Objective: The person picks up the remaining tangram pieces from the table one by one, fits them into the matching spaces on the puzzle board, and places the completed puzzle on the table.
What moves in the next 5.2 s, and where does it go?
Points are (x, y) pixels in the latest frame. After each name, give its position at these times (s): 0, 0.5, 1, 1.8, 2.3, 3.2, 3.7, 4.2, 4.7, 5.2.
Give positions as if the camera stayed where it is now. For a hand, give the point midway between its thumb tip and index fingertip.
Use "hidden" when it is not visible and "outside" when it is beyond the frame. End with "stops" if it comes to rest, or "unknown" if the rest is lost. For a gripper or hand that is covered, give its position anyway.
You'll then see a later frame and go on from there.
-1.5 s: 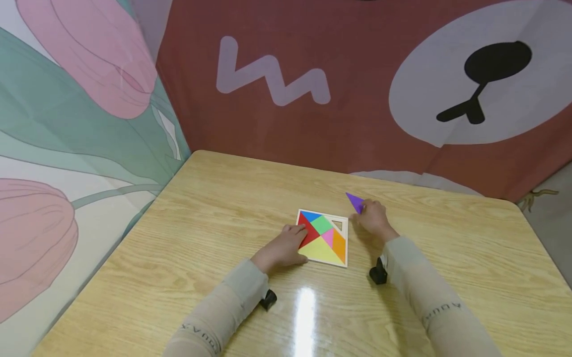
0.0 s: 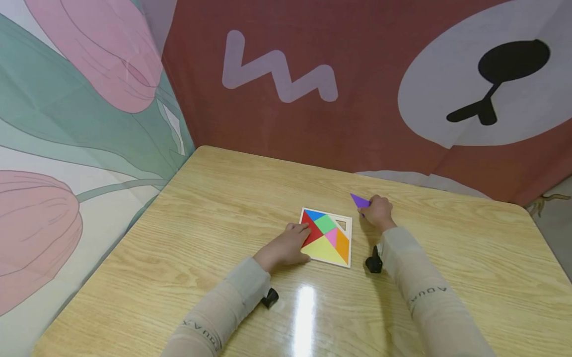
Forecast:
purple triangular tangram piece: (360, 201) (363, 203) (363, 208) (355, 211) (350, 213) (345, 219) stops
right hand: (368, 207) (372, 205) (374, 206) (366, 209) (361, 211) (356, 216) (355, 217) stops

